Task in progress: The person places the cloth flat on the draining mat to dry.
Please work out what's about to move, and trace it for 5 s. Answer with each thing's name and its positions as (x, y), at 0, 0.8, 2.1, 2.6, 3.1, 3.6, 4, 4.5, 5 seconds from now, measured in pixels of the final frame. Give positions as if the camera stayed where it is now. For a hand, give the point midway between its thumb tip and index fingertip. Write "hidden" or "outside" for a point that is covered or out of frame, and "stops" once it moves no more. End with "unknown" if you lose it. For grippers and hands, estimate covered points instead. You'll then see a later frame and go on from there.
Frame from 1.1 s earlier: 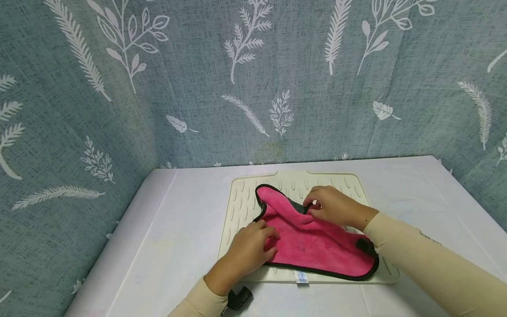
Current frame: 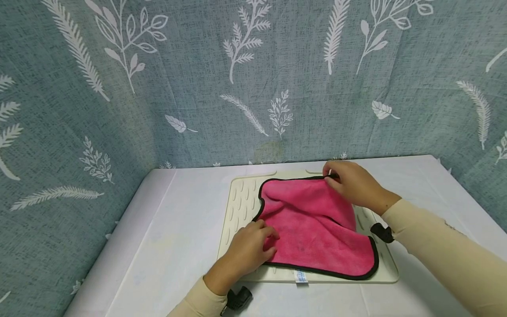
left hand: (269, 242) (266, 227) (256, 191) (249, 185) (247, 186) (239, 211) (243, 240) (244, 250) (239, 251)
right hand: (319, 178) (327, 183) (331, 175) (326, 167) (326, 173) (333, 208) (338, 259) (338, 266) (339, 265)

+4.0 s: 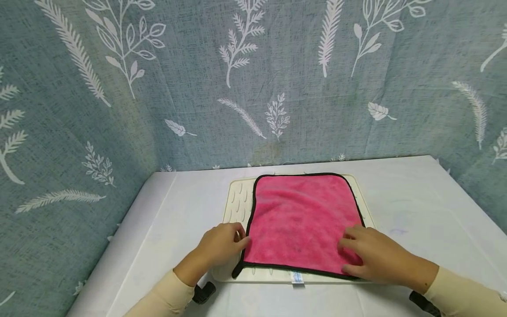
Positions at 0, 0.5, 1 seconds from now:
left hand: (240, 240) (241, 251) (236, 251)

